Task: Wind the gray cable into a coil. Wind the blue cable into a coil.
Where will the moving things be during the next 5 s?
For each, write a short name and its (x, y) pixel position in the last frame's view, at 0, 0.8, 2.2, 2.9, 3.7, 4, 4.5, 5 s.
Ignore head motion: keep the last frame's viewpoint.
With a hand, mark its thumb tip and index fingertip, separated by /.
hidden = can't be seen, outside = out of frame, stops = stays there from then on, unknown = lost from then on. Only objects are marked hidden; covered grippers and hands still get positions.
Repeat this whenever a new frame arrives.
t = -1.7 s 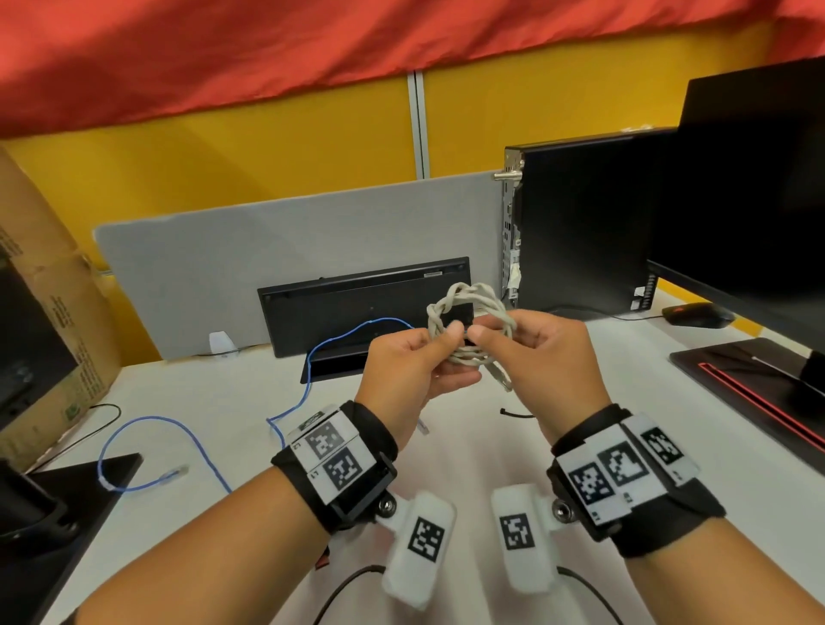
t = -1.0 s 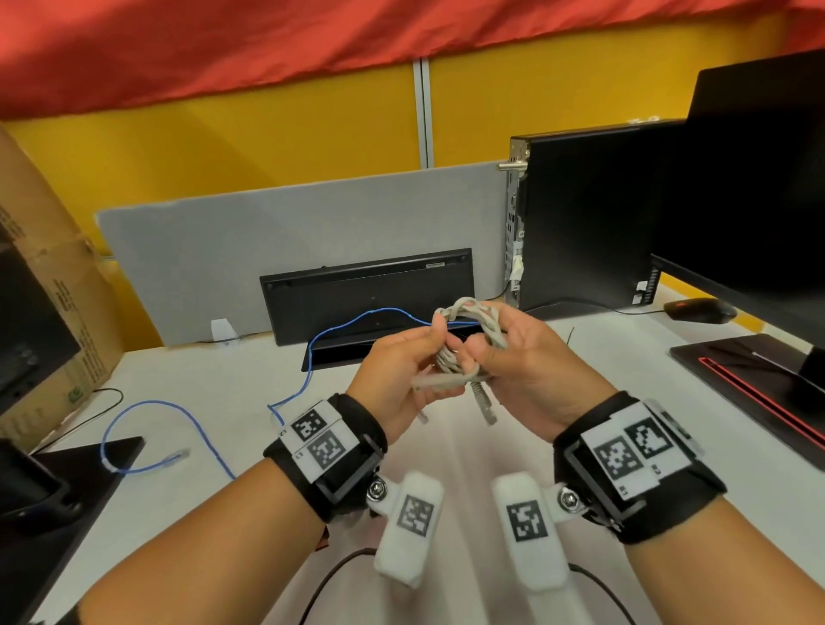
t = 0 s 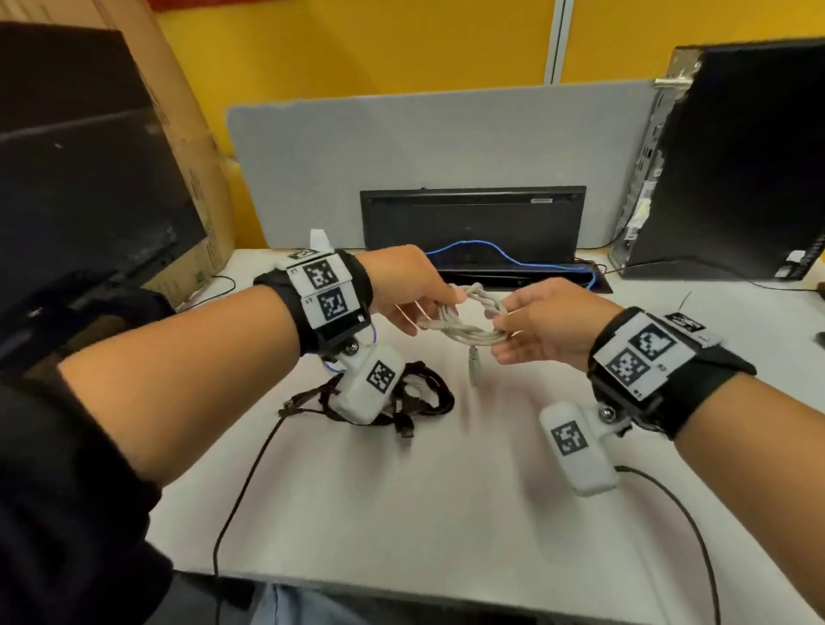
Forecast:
gray network cable: (468, 323) (455, 396) stops
blue network cable: (474, 242) (432, 243) (747, 144) (713, 81) (693, 134) (691, 104) (662, 138) (679, 195)
left hand: (468, 293)/(456, 314) (376, 318)/(375, 326) (467, 192)/(465, 220) (627, 121)/(616, 160) (478, 144)/(467, 171) (596, 157)/(589, 182) (487, 183)/(474, 211) (473, 168)/(463, 197)
right hand: (496, 326)/(491, 322) (496, 361)/(503, 364) outside (628, 144)/(622, 137) (824, 191)/outside (605, 170)/(592, 163) (768, 153)/(761, 189) (795, 240)/(803, 254)

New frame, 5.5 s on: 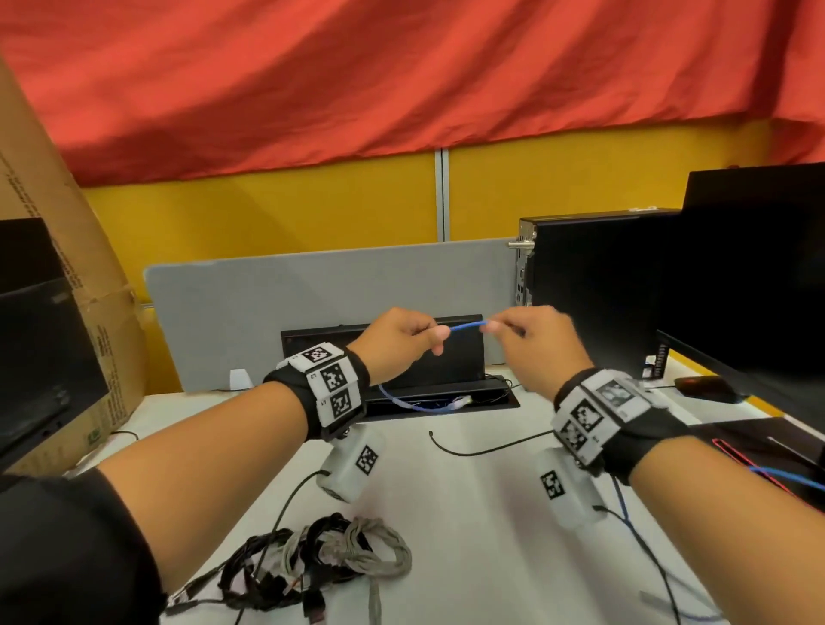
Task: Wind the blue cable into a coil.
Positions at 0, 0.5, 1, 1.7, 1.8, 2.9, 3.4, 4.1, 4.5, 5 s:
blue network cable: (467, 326) (517, 361) (440, 441) (447, 371) (436, 359) (357, 360) (393, 375) (384, 369) (359, 368) (394, 377)
left hand: (446, 325)/(438, 354) (443, 354)/(461, 366) (421, 394)/(405, 358) (442, 388)/(468, 360) (427, 377)/(452, 349) (344, 333)/(334, 312) (391, 363)/(401, 334) (378, 344)/(405, 339) (352, 339)/(348, 316) (399, 368)/(424, 364)
right hand: (490, 321)/(482, 334) (582, 378)/(572, 392) (476, 489)/(502, 522) (461, 334)/(457, 358) (449, 326)/(441, 345) (395, 398)/(399, 420) (403, 361)/(409, 387) (417, 367)/(393, 375) (392, 405)/(406, 431) (399, 362)/(409, 359)

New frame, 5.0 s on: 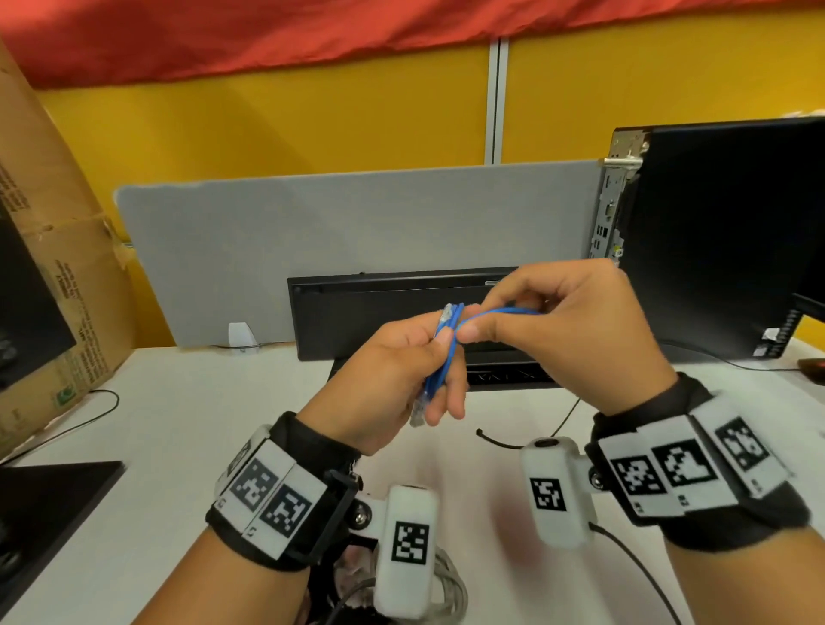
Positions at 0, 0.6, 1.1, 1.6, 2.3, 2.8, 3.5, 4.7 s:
blue network cable: (446, 345) (433, 327) (375, 322) (431, 322) (425, 328) (384, 326) (465, 363) (459, 353)
left hand: (452, 332)/(490, 327) (416, 298)/(461, 290) (376, 285)/(384, 256) (440, 319)/(466, 338) (422, 295)/(464, 287) (394, 304)/(420, 283) (459, 325)/(463, 369) (438, 303)/(431, 367)
right hand: (459, 323)/(474, 319) (470, 313)/(448, 326) (433, 385)/(432, 412) (468, 315)/(456, 311) (469, 336)/(441, 354) (437, 390)/(454, 424) (504, 284)/(481, 262) (464, 346)/(449, 346)

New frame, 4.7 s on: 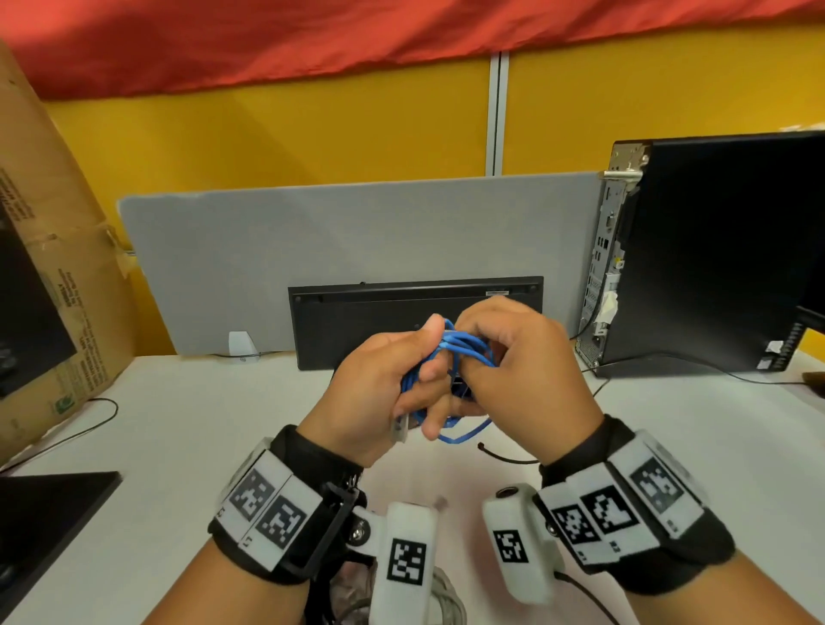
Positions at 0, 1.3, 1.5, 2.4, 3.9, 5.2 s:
blue network cable: (458, 367) (440, 370) (438, 366) (426, 348) (438, 351) (413, 334)
left hand: (437, 317)/(429, 381) (406, 311)/(418, 342) (405, 310)/(417, 337) (377, 294)/(389, 327) (397, 302)/(424, 335) (369, 292)/(390, 323)
right hand: (463, 359)/(447, 360) (462, 342)/(443, 360) (490, 342)/(461, 356) (506, 320)/(489, 318) (451, 381)/(431, 365) (447, 327)/(449, 352)

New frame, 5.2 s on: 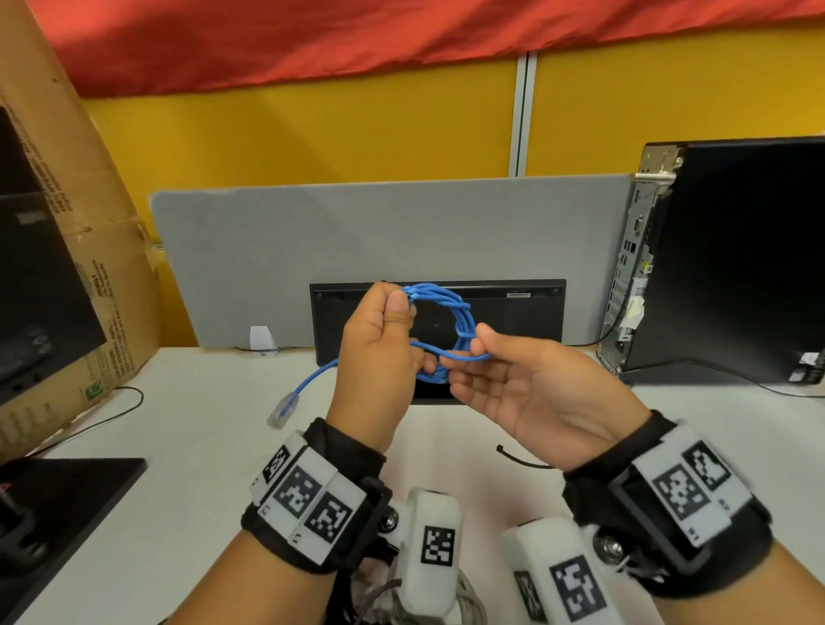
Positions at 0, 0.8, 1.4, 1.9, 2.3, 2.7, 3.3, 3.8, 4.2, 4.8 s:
blue network cable: (441, 332) (460, 344) (442, 338) (445, 324) (436, 319) (457, 328) (470, 340) (449, 327) (452, 314) (454, 300)
left hand: (397, 290)/(417, 321) (411, 307)/(433, 332) (391, 300)/(415, 324) (387, 288)/(415, 315) (382, 290)/(413, 311) (422, 315)/(448, 327) (441, 338)/(447, 328) (419, 324)/(416, 319) (427, 320)/(433, 323) (440, 323)/(447, 319)
right hand: (475, 327)/(479, 352) (504, 319)/(504, 349) (505, 338)/(490, 343) (486, 333)/(476, 335) (468, 328)/(447, 336) (485, 322)/(492, 276) (491, 346)/(487, 306) (510, 323)/(513, 352) (495, 350)/(491, 360) (497, 318)/(472, 308)

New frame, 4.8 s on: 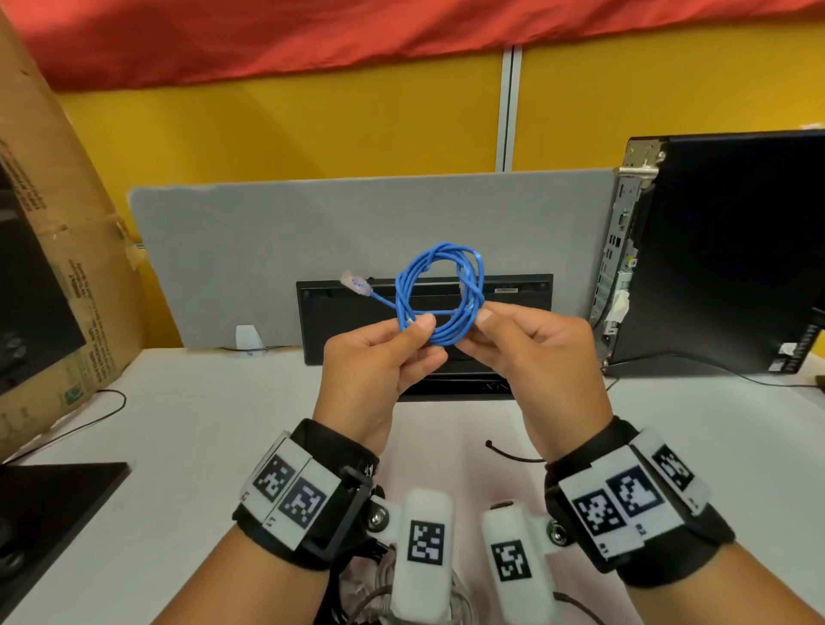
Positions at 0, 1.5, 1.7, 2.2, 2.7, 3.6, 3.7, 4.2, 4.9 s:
blue network cable: (440, 295) (482, 333) (470, 346) (446, 329) (459, 325) (438, 326) (443, 323) (442, 308) (444, 312)
left hand: (427, 319)/(433, 315) (450, 333)/(445, 309) (446, 341)/(451, 335) (431, 335)/(434, 321) (442, 343)/(443, 326) (411, 322)/(415, 314) (420, 326)/(425, 329) (437, 328)/(448, 332) (416, 321)/(442, 323)
right hand: (483, 313)/(458, 303) (485, 344)/(474, 295) (470, 360)/(457, 308) (469, 339)/(466, 360) (488, 314)/(478, 316) (479, 367)/(469, 365) (484, 350)/(481, 350) (472, 329)/(488, 307) (471, 328)/(463, 310)

